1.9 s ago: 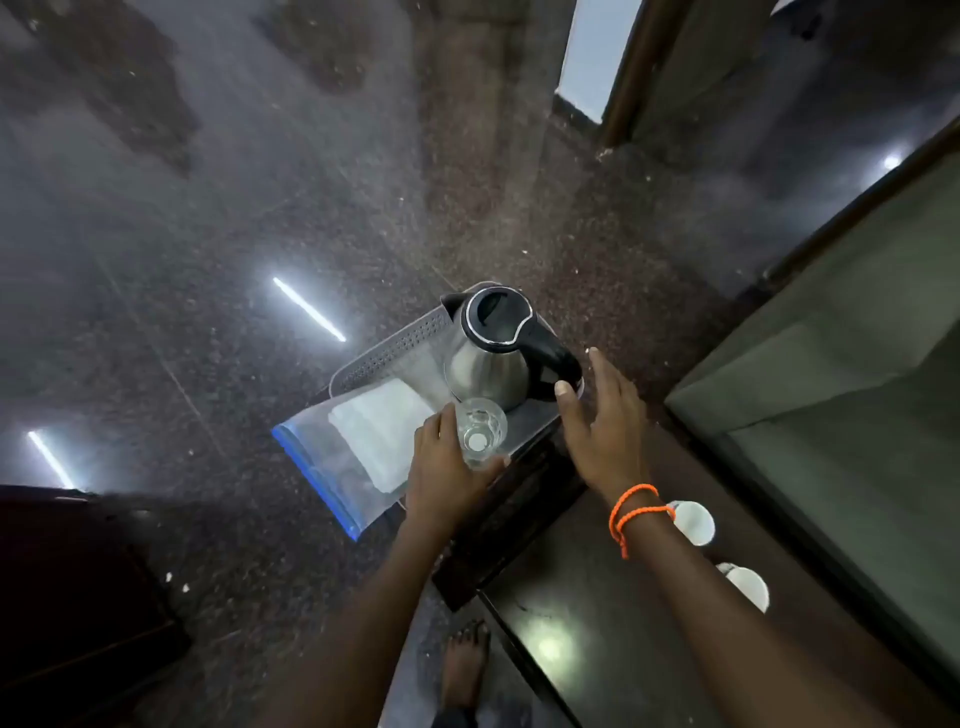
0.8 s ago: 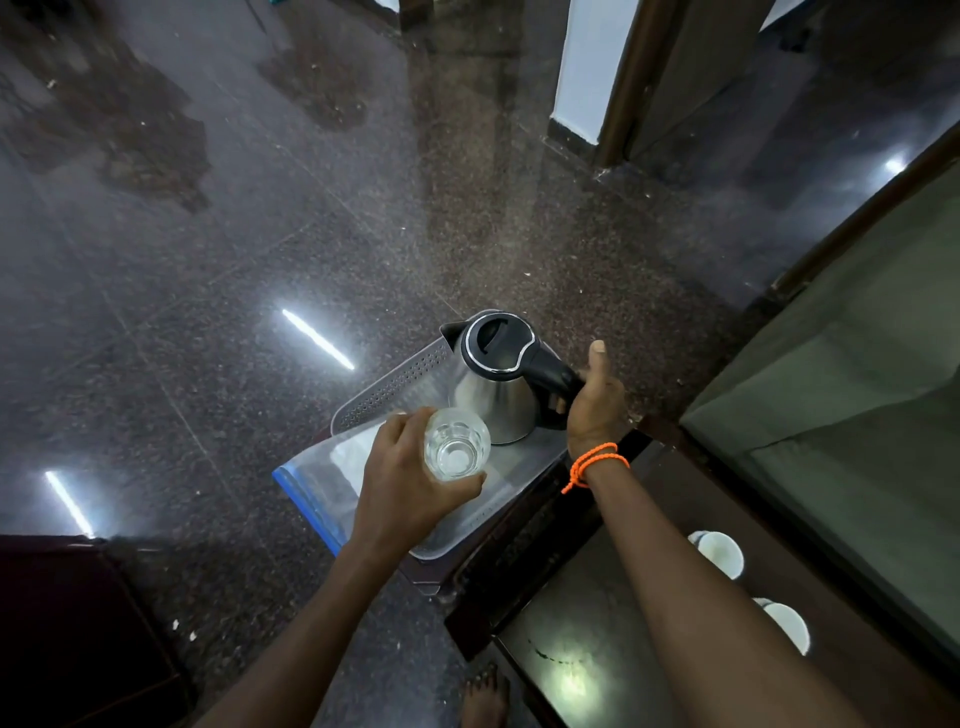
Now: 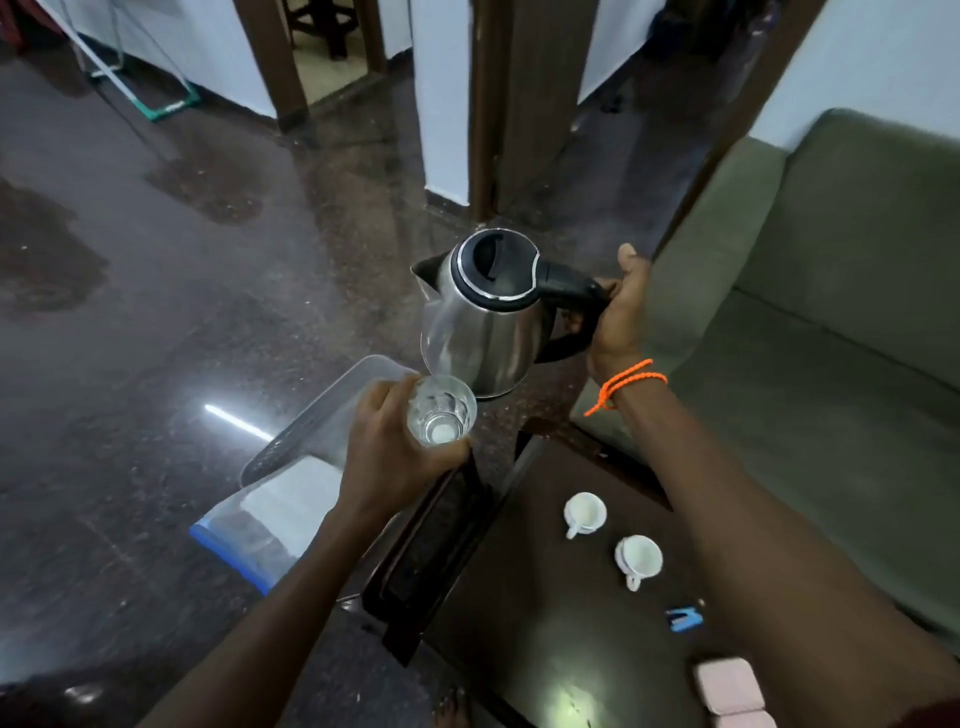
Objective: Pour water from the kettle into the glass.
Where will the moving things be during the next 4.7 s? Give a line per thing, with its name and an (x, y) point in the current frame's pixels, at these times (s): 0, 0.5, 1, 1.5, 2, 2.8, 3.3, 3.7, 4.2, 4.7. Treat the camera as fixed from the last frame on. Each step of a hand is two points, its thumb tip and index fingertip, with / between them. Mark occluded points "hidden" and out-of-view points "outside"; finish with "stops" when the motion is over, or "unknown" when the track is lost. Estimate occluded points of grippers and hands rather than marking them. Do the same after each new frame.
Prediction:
clear drinking glass: (441, 413) (713, 494) (801, 577) (797, 594) (798, 593) (778, 586) (776, 588) (772, 590) stops
steel kettle with black handle: (490, 312) (853, 436) outside outside outside outside outside outside outside outside
left hand: (467, 448)/(430, 384) (726, 537)/(711, 475) (809, 617)/(796, 559) (798, 633)/(787, 569) (802, 628)/(788, 560) (779, 623)/(766, 560) (777, 624)/(764, 564) stops
right hand: (619, 250)/(582, 294) outside outside outside outside outside outside outside outside outside

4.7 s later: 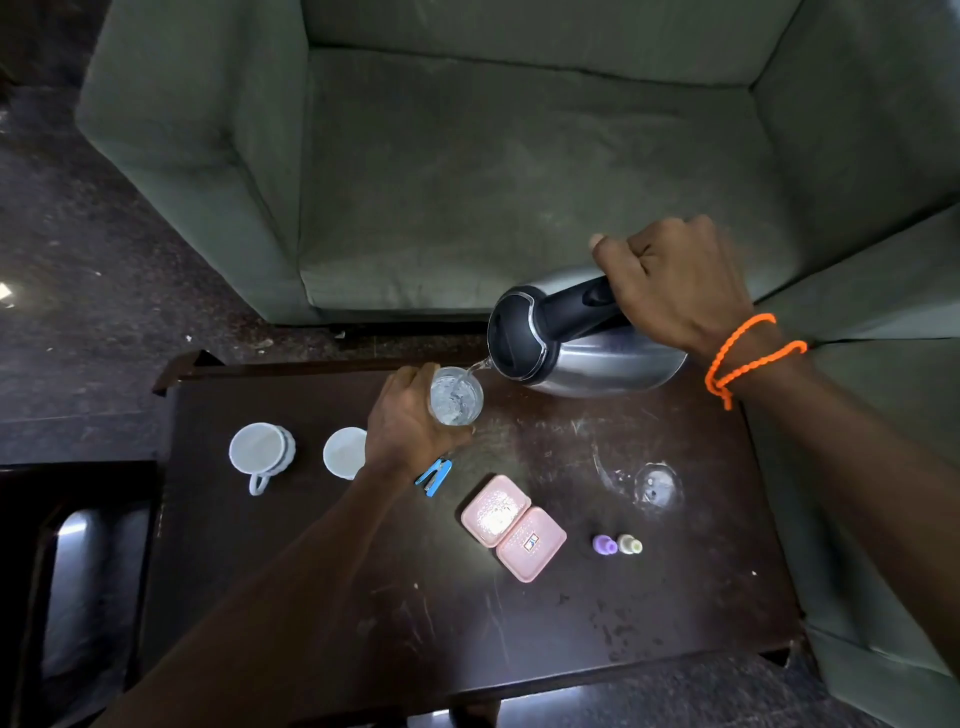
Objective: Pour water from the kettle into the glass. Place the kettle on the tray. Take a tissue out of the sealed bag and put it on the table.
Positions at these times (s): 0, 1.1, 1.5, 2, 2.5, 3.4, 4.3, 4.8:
steel kettle with black handle: (582, 336) (547, 350) (430, 322) outside outside outside stops
clear zip bag with blue seal: hidden hidden outside outside outside outside outside (113, 360)
left hand: (475, 434)/(440, 378) (469, 439)/(421, 370) (325, 418)/(298, 388) outside outside outside outside outside
right hand: (600, 231)/(662, 286) (658, 271)/(649, 321) (570, 228)/(565, 277) (25, 267)/(35, 328) outside outside outside outside

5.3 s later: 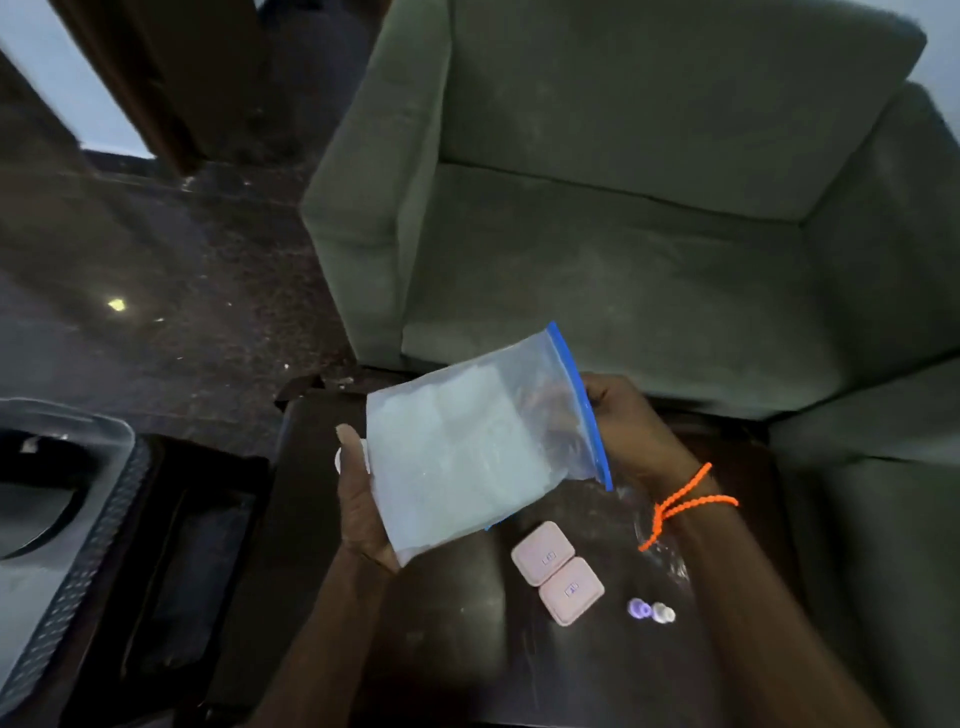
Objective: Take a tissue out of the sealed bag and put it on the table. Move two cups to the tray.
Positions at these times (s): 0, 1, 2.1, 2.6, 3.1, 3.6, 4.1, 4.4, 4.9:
clear zip bag with blue seal: (480, 443) (507, 468) (470, 513) (501, 533) (663, 542) (752, 657) (740, 662) (752, 660) (752, 660)
white folded tissue: hidden (616, 423) (629, 492) (611, 484) stops
left hand: (362, 429)/(433, 418) (447, 424)/(482, 428) (436, 497)/(481, 471) (475, 504)/(493, 481) (641, 555)/(636, 529) (716, 698)/(715, 685) (688, 699)/(692, 695) (602, 615)/(614, 610) (379, 510)/(375, 503)
right hand: (538, 421)/(534, 418) (604, 446)/(601, 440) (651, 491)/(647, 481) (632, 468)/(647, 453) (804, 610)/(731, 587) (802, 691)/(814, 674) (783, 677)/(821, 662) (674, 604)/(698, 574) (447, 517)/(461, 506)

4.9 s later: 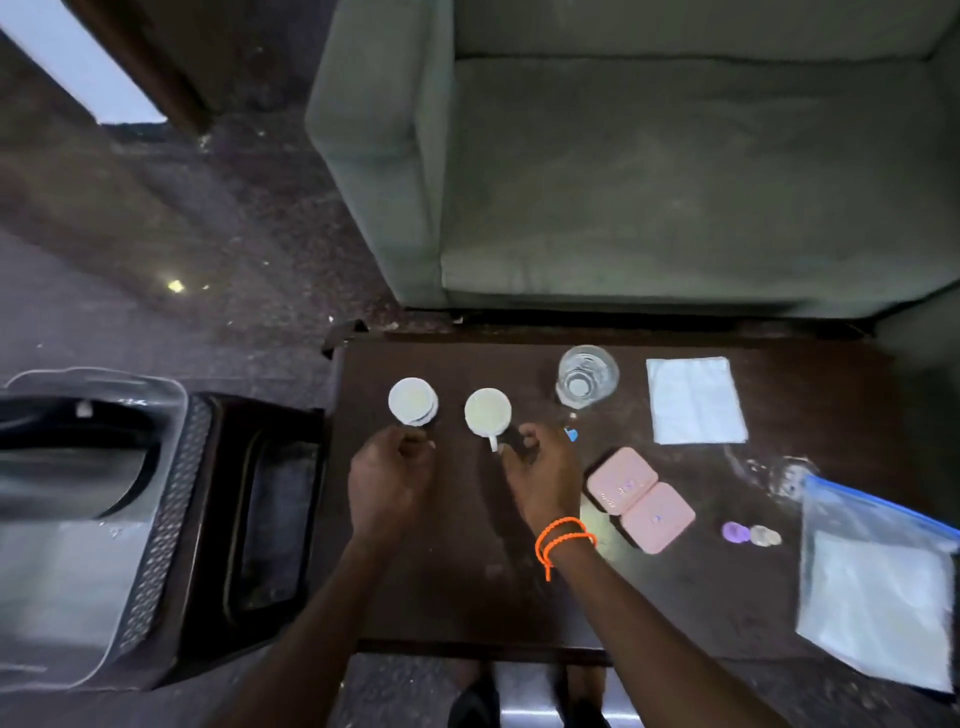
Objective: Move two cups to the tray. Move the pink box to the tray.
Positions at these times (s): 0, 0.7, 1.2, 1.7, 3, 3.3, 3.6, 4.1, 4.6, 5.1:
small white cup: (413, 401) (409, 403) (305, 432) outside outside stops
small white cup: (487, 413) (480, 414) (373, 422) (98, 523) hidden (116, 523) stops
small pink box: (621, 480) (621, 480) (621, 480) (621, 480) (621, 480) (621, 480) (621, 480) (621, 480) (627, 490) (566, 469)
small pink box: (657, 518) (657, 518) (657, 518) (657, 518) (657, 518) (657, 518) (657, 518) (657, 518) (640, 516) (601, 491)
left hand: (429, 450)/(424, 445) (404, 429)/(393, 453) (286, 460)/(265, 500) outside outside outside (135, 519)/(103, 494) (566, 521)/(570, 467) (639, 497)/(642, 482) (575, 503)/(580, 443)
right hand: (502, 451)/(516, 438) (477, 441)/(478, 454) (360, 460)/(373, 481) (49, 593)/(72, 607) unknown

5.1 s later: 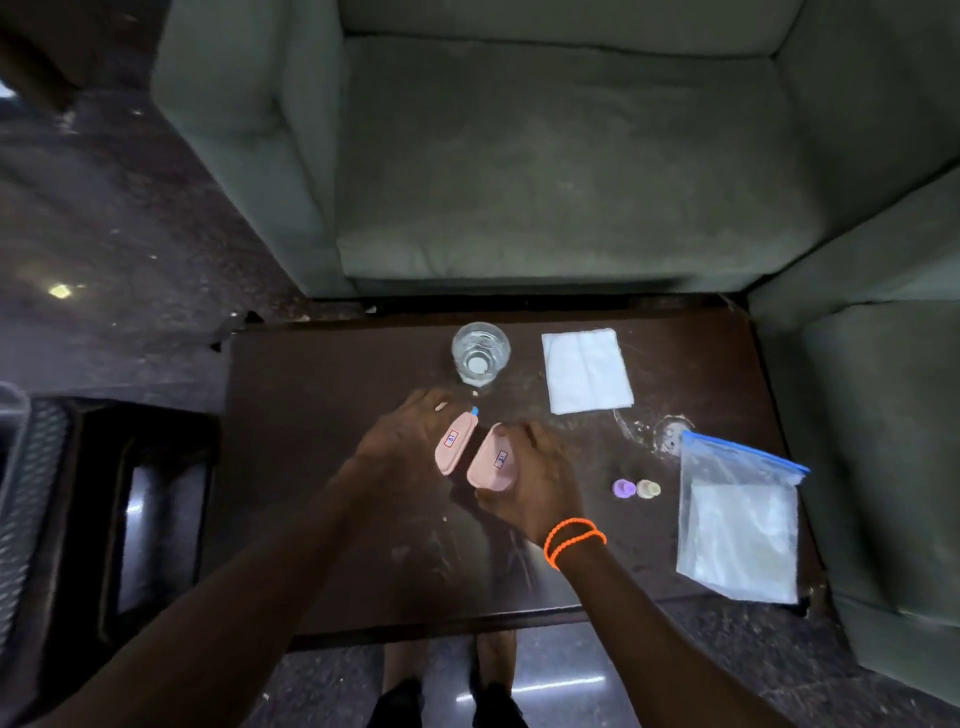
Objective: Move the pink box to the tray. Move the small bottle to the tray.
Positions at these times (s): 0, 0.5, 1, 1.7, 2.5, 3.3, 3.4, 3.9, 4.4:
small pink box: (454, 441) (96, 529) outside outside outside stops
small pink box: (494, 459) (154, 519) outside outside outside stops
small purple bottle: (624, 488) (624, 488) (624, 488) (624, 488) (624, 488) (624, 488) (624, 488) (622, 484) (598, 465)
small cream bottle: (648, 488) (648, 488) (648, 488) (648, 488) (648, 488) (648, 488) (648, 488) (647, 484) (625, 472)
left hand: (460, 472)/(468, 415) (124, 570)/(129, 479) outside outside outside (432, 485)/(426, 483) (486, 487)/(484, 483) (636, 497)/(633, 488) (612, 465)/(600, 473)
right hand: (477, 495)/(498, 437) (152, 572)/(158, 485) outside outside outside (482, 481)/(485, 472) (540, 487)/(544, 480) (645, 499)/(648, 482) (629, 473)/(629, 467)

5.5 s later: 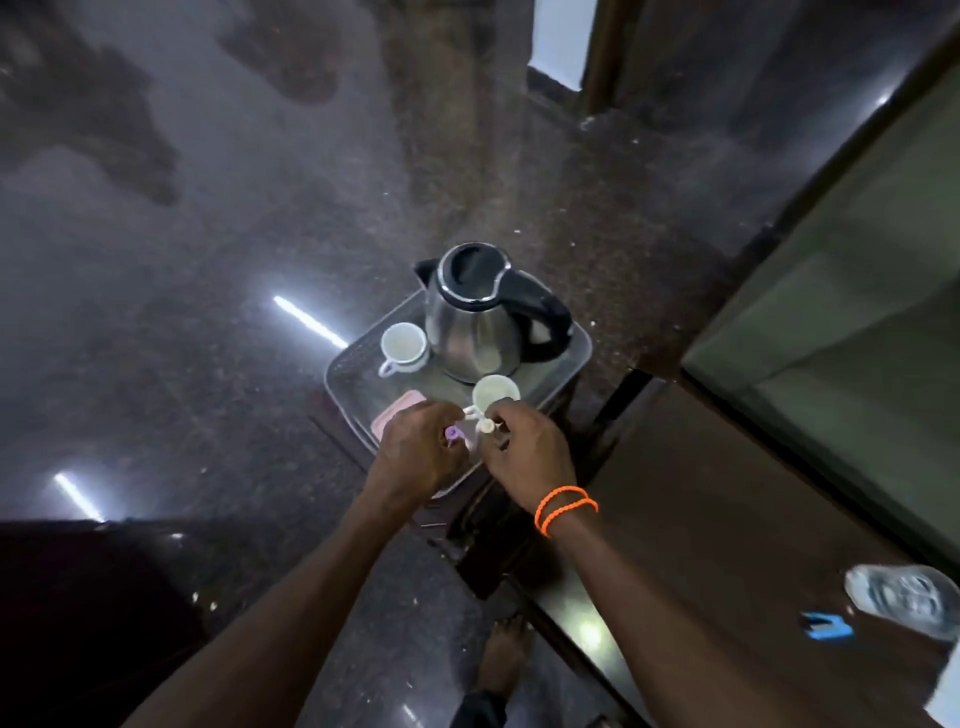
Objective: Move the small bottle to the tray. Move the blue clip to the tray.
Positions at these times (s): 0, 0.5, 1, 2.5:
small purple bottle: (453, 434) (410, 458) hidden hidden
small cream bottle: (486, 426) (426, 437) hidden hidden
blue clip: (826, 626) (826, 626) (826, 626) (807, 613)
left hand: (460, 442)/(459, 431) (413, 462)/(415, 434) (453, 460)/(448, 419) (822, 642)/(820, 621)
right hand: (482, 436)/(489, 427) (430, 449)/(430, 434) (484, 444)/(483, 415) (806, 630)/(803, 598)

